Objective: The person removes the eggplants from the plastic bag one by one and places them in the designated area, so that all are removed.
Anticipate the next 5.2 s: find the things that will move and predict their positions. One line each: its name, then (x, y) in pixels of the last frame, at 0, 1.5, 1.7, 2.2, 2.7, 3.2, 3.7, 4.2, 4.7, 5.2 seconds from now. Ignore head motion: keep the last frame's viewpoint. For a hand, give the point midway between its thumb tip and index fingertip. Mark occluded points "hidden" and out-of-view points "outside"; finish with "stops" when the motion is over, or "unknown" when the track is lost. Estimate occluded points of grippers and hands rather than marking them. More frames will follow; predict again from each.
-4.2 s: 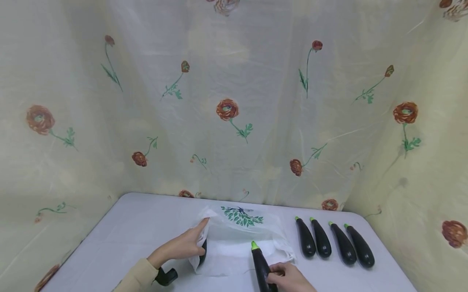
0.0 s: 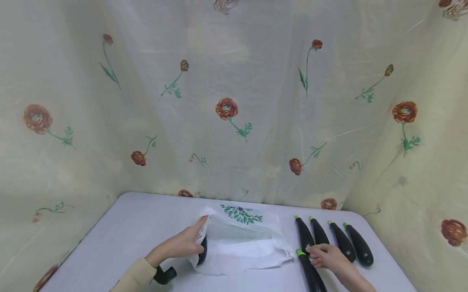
right hand: (308, 243) (246, 235) (237, 236) (224, 234) (219, 233) (214, 234) (212, 237) (211, 238) (214, 239) (221, 243)

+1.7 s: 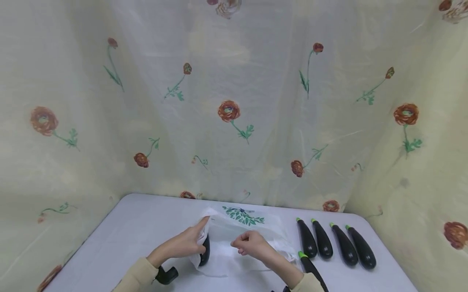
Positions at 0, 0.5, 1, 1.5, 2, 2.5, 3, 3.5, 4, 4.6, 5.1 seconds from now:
dark eggplant with green stem: (205, 249) (205, 249) (205, 249) (205, 249) (206, 251) (207, 251) (209, 249) (213, 251) (223, 255) (237, 256) (254, 256)
right hand: (239, 237) (226, 236) (221, 234) (216, 235) (213, 238) (213, 240) (216, 240) (223, 245) (232, 248) (245, 251) (262, 249)

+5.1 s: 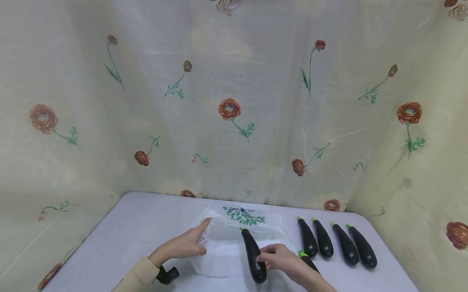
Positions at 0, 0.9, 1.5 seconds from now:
dark eggplant with green stem: (254, 255) (279, 264) (292, 266)
right hand: (263, 249) (287, 259) (300, 261)

